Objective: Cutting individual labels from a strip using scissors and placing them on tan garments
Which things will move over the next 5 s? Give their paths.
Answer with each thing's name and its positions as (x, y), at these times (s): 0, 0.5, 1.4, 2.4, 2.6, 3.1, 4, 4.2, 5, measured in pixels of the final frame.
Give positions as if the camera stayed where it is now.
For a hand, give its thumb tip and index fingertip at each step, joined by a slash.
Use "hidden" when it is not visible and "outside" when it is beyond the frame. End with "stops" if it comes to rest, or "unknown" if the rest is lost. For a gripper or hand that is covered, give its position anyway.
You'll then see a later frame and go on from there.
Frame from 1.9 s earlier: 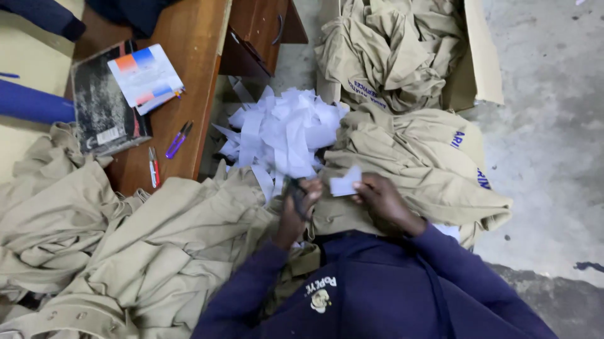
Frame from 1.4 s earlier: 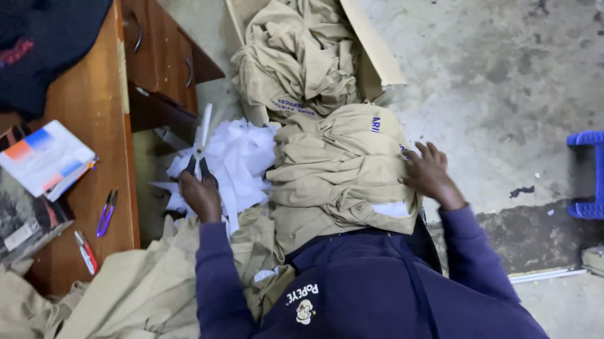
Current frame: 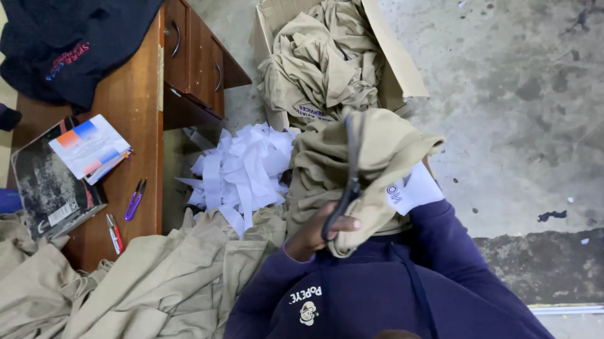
black-handled scissors: (353, 174) (252, 147) (294, 148) (320, 164) (328, 160) (372, 157) (306, 163) (268, 151) (282, 202)
tan garment with embroidered lettering: (363, 169) (344, 180) (345, 176) (337, 181) (339, 175) (345, 172) (342, 169) (332, 179) (338, 181)
wide white backing strip: hidden (382, 158) (376, 172) (370, 178) (368, 184) (380, 187) (348, 171) (343, 157) (248, 180)
left hand: (362, 225)/(363, 217) (275, 166)/(274, 169) (335, 170)/(328, 157) (329, 163)/(322, 161) (342, 166)/(333, 161) (357, 178)/(352, 173) (325, 172)/(316, 166) (299, 166)/(298, 165) (295, 211)/(294, 214)
right hand: (362, 179)/(362, 180) (404, 192)/(394, 187) (394, 192)/(385, 177) (359, 174)/(356, 166) (351, 187)/(356, 182) (370, 188)/(375, 191) (352, 171)/(352, 173) (342, 166)/(343, 172) (360, 174)/(369, 185)

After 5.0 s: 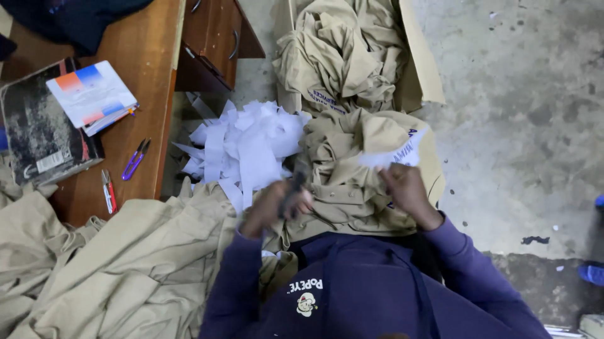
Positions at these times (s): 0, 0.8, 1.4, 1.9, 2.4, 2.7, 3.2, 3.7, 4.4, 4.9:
black-handled scissors: (294, 186) (330, 206) (320, 208) (314, 206) (326, 138) (344, 145) (317, 168) (329, 179) (322, 222) (311, 228)
tan garment with embroidered lettering: (354, 174) (351, 162) (349, 161) (351, 161) (352, 165) (360, 170) (349, 169) (348, 162) stops
left hand: (307, 197)/(305, 200) (330, 235)/(322, 241) (310, 233)/(304, 235) (297, 237)/(291, 235) (316, 162)/(314, 152) (332, 164)/(331, 158) (336, 187)/(329, 183) (331, 190)/(325, 188) (312, 254)/(303, 254) (306, 255)/(284, 261)
right hand: (377, 171)/(384, 184) (351, 178)/(345, 180) (344, 195)/(338, 185) (331, 200)/(335, 202) (350, 187)/(355, 189) (374, 182)/(379, 185) (376, 130)/(384, 130) (344, 189)/(343, 199) (360, 184)/(361, 194) (357, 186)/(360, 198)

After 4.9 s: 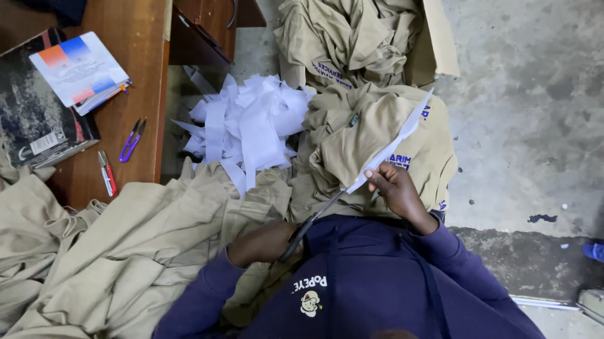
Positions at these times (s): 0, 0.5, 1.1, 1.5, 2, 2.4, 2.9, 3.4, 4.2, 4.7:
black-handled scissors: (316, 215) (322, 213) (323, 212) (329, 211) (334, 211) (347, 205) (356, 180) (368, 177) (363, 180) (356, 183)
thin white backing strip: (392, 146) (394, 154) (395, 152) (396, 152) (392, 160) (383, 174) (381, 167) (380, 171) (375, 178) (361, 191)
left hand: (311, 242)/(289, 247) (311, 233)/(299, 241) (304, 234)/(299, 241) (309, 233)/(305, 238) (322, 234)/(311, 240) (334, 238)/(321, 242) (348, 213)/(340, 219) (351, 208)/(341, 214) (357, 205)/(348, 205) (333, 208)/(328, 201)
right hand: (365, 172)/(368, 184) (366, 178)/(368, 192) (367, 180)/(368, 192) (367, 185)/(368, 196) (360, 192)/(363, 205) (355, 205)/(359, 215) (370, 204)/(371, 193) (378, 175)/(385, 180) (388, 167)/(397, 173) (390, 178)/(387, 189)

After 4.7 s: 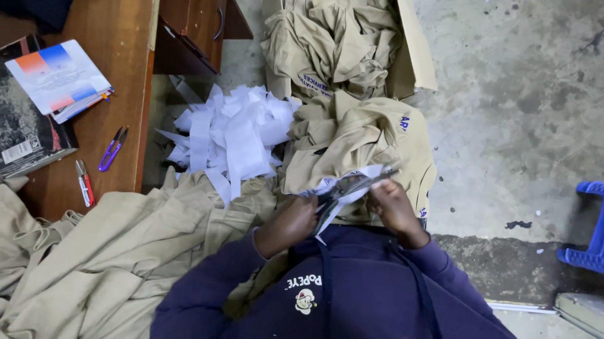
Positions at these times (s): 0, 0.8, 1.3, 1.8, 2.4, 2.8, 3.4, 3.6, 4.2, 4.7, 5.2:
black-handled scissors: (340, 190) (321, 209) (326, 214) (332, 205) (331, 189) (240, 122) (213, 121) (301, 157) (337, 146) (271, 121) (317, 140)
tan garment with embroidered lettering: (342, 151) (351, 157) (354, 154) (354, 153) (353, 152) (346, 151) (346, 151) (345, 155) (345, 157) (343, 151) (335, 158)
thin white backing strip: (344, 198) (353, 208) (355, 210) (309, 188) (329, 129) (315, 89) hidden hidden hidden hidden hidden
large white backing offcut: hidden hidden hidden hidden hidden hidden hidden hidden hidden (375, 190) (368, 208)
left hand: (317, 214)/(313, 208) (293, 223)/(287, 213) (299, 230)/(297, 220) (301, 217)/(300, 206) (348, 218)/(341, 187) (266, 158)/(259, 153) (227, 145)/(215, 142) (316, 169)/(310, 152) (348, 163)/(338, 152) (284, 134)/(278, 134) (344, 149)/(330, 137)
right hand: (371, 184)/(369, 195) (395, 189)/(397, 193) (381, 209)/(388, 212) (377, 212)/(378, 210) (351, 200)/(351, 194) (292, 150)/(285, 144) (391, 109)/(409, 90) (366, 124)/(371, 122) (370, 156)/(372, 152) (390, 147)/(355, 149) (410, 159)/(365, 153)

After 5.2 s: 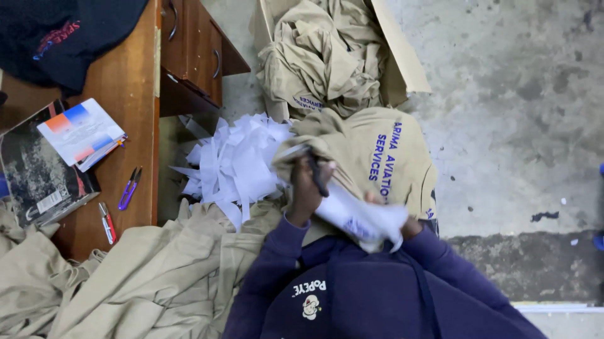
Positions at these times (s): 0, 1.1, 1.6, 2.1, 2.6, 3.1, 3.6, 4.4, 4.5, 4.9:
black-handled scissors: (311, 160) (317, 149) (367, 201) (354, 222) (354, 211) (353, 210) (347, 200) (324, 219) (326, 227) (341, 220)
tan garment with embroidered lettering: (330, 174) (334, 176) (337, 176) (344, 165) (334, 168) (330, 170) stops
large white backing offcut: (368, 218) (358, 163) (408, 147) (419, 136) (404, 141) (398, 153) (386, 176) (387, 205) (408, 200) (390, 205)
left hand: (337, 164)/(323, 156) (352, 175)/(341, 175) (377, 230)/(376, 220) (345, 246)/(344, 240) (351, 239)/(341, 236) (350, 234)/(338, 239) (353, 225)/(342, 235) (300, 236)/(293, 222) (304, 248)/(298, 236) (315, 246)/(314, 241)
right hand: (399, 166)/(358, 166) (342, 229)/(361, 184) (393, 179)/(393, 191) (400, 161)/(396, 165) (386, 171)/(384, 176) (378, 190)/(376, 190) (366, 211)/(365, 217) (381, 192)/(380, 184) (399, 189)/(400, 186) (386, 208)/(387, 203)

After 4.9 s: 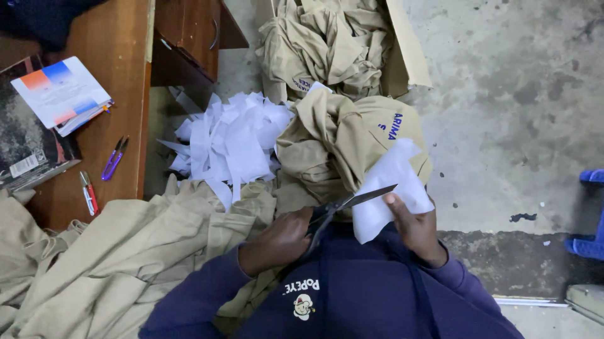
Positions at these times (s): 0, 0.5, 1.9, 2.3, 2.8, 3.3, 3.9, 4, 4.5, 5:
black-handled scissors: (338, 205) (340, 204) (334, 214) (335, 215) (340, 212) (340, 211) (332, 202) (331, 193) (312, 159) (228, 134)
tan garment with embroidered lettering: (330, 151) (335, 149) (337, 152) (337, 153) (335, 153) (337, 151) (328, 152) (329, 149) (356, 139) (350, 146)
large white backing offcut: (389, 193) (379, 198) (403, 198) (399, 201) (394, 202) (395, 202) (359, 222) (355, 228) (342, 198) (257, 166)
left hand: (310, 230)/(308, 224) (317, 222)/(310, 234) (309, 231)/(305, 232) (310, 234)/(305, 235) (314, 233)/(307, 233) (317, 233)/(305, 234) (322, 226)/(314, 228) (325, 222)/(314, 220) (335, 193)/(327, 181) (236, 157)/(217, 151)
right hand: (385, 196)/(387, 191) (383, 211)/(387, 204) (399, 187)/(399, 169) (388, 197)/(391, 173) (384, 202)/(384, 200) (385, 201)/(392, 182) (359, 229)/(356, 226) (360, 231)/(355, 226) (365, 197)/(358, 179) (417, 169)/(414, 167)

